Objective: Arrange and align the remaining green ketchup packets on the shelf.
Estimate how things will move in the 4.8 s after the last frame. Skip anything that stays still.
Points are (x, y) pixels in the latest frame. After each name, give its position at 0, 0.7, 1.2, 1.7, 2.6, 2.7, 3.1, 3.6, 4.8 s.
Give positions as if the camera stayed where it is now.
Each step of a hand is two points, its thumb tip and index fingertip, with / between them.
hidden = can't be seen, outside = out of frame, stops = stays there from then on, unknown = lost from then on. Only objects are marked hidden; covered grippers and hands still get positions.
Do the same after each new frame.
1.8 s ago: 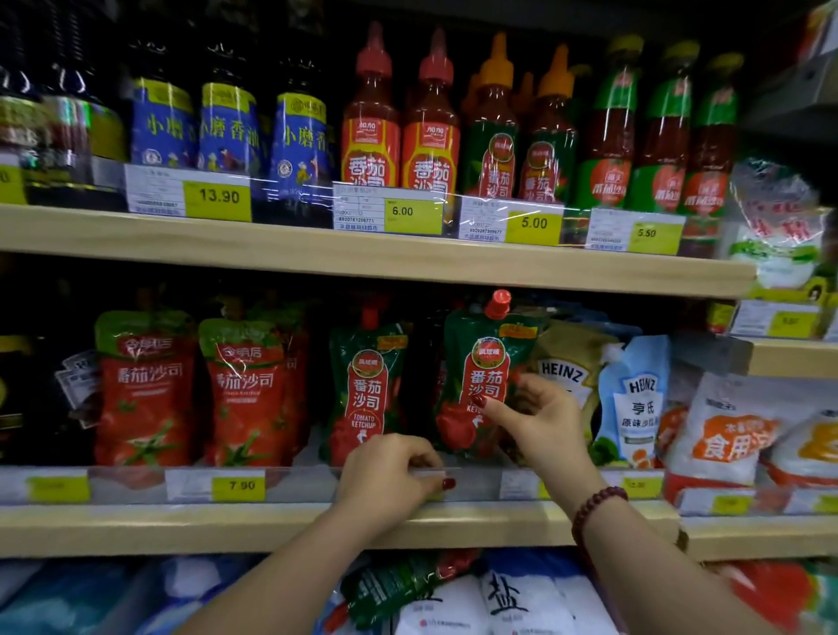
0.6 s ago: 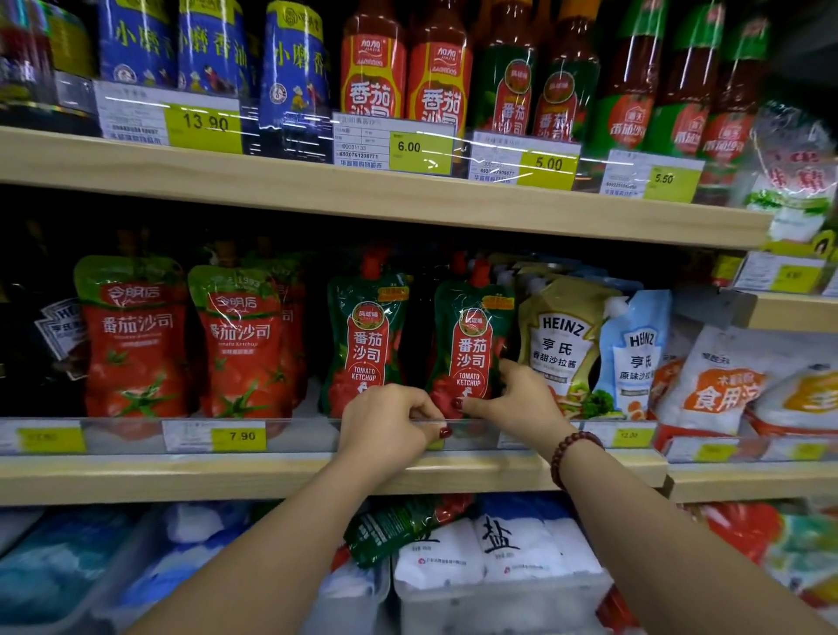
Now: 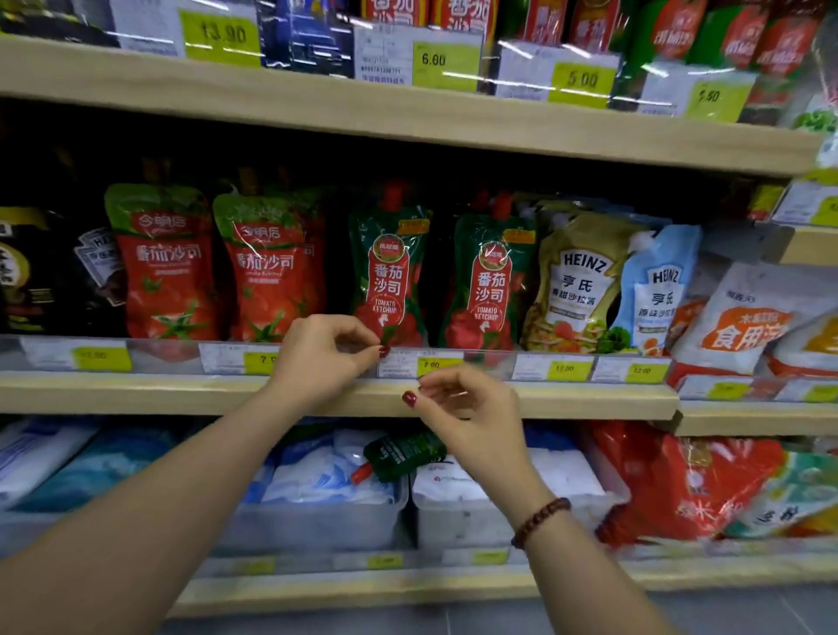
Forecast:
green ketchup pouch with red cap: (406, 453) (404, 448) (421, 440) (401, 460) (400, 308) (396, 287) (396, 251) (401, 259) (399, 278)
left hand: (383, 351)/(384, 347) (382, 351)/(377, 350) (381, 349)/(380, 347) (398, 409)/(399, 409) (396, 328)/(397, 312) (390, 308)/(391, 290) (376, 324)/(368, 253) (370, 323)/(370, 264) (357, 332)/(364, 313)
right hand: (410, 397)/(418, 389) (397, 477)/(379, 442) (443, 446)/(413, 434) (431, 389)/(422, 395) (387, 369)/(399, 335) (384, 345)/(397, 313) (384, 296)/(402, 257) (385, 308)/(402, 279) (395, 335)/(417, 296)

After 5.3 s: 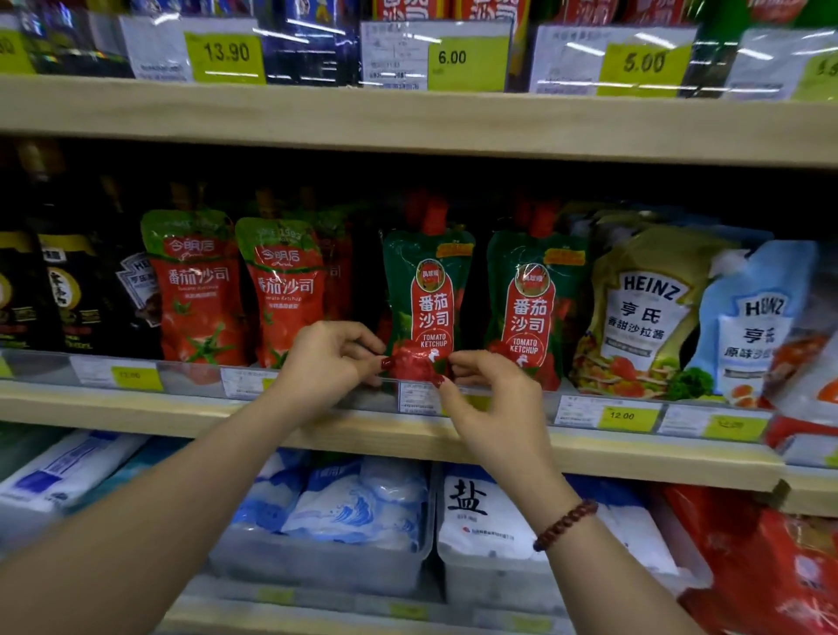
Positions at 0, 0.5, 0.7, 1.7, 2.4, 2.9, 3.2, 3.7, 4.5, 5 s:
left hand: (379, 366)/(383, 357) (261, 352)/(258, 346) (172, 357)/(169, 340) (166, 363)/(153, 361) (153, 339)/(164, 283) (186, 314)/(175, 285) (300, 330)/(254, 271) (304, 332)/(252, 276) (425, 309)/(411, 279) (403, 307)/(400, 275)
right hand: (438, 378)/(442, 353) (322, 362)/(305, 344) (239, 347)/(224, 331) (176, 327)/(226, 296) (167, 327)/(157, 298) (273, 364)/(276, 335) (324, 386)/(337, 380) (327, 385)/(334, 382) (452, 390)/(464, 386) (458, 399)/(468, 387)

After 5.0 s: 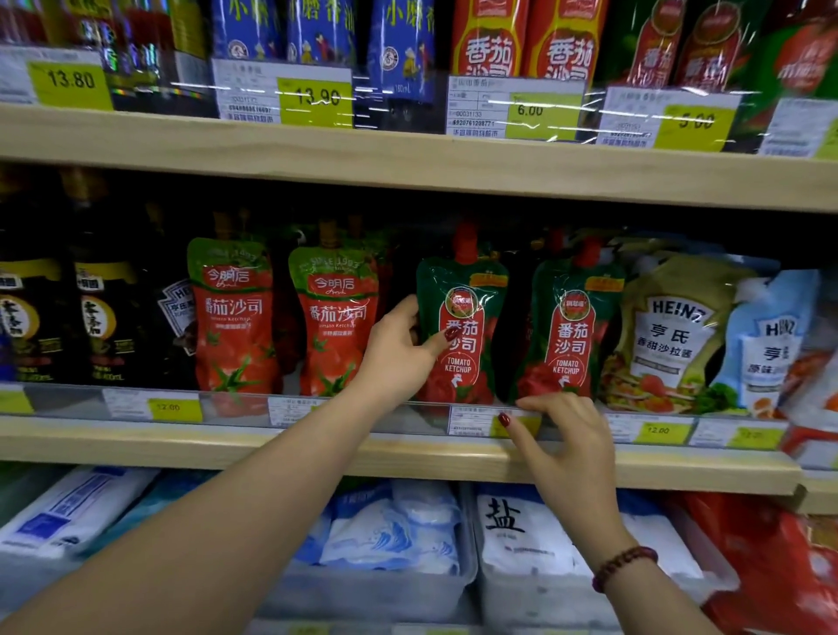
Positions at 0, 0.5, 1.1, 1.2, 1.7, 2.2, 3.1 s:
left hand: (451, 331)/(446, 301) (468, 375)/(415, 284) (460, 400)/(421, 337) (459, 393)/(423, 332) (444, 380)/(418, 328) (427, 398)/(408, 357) (377, 389)/(373, 378)
right hand: (507, 420)/(518, 408) (507, 422)/(518, 407) (530, 365)/(616, 338) (516, 361)/(606, 338) (525, 366)/(612, 338) (495, 384)/(552, 349) (463, 410)/(476, 391)

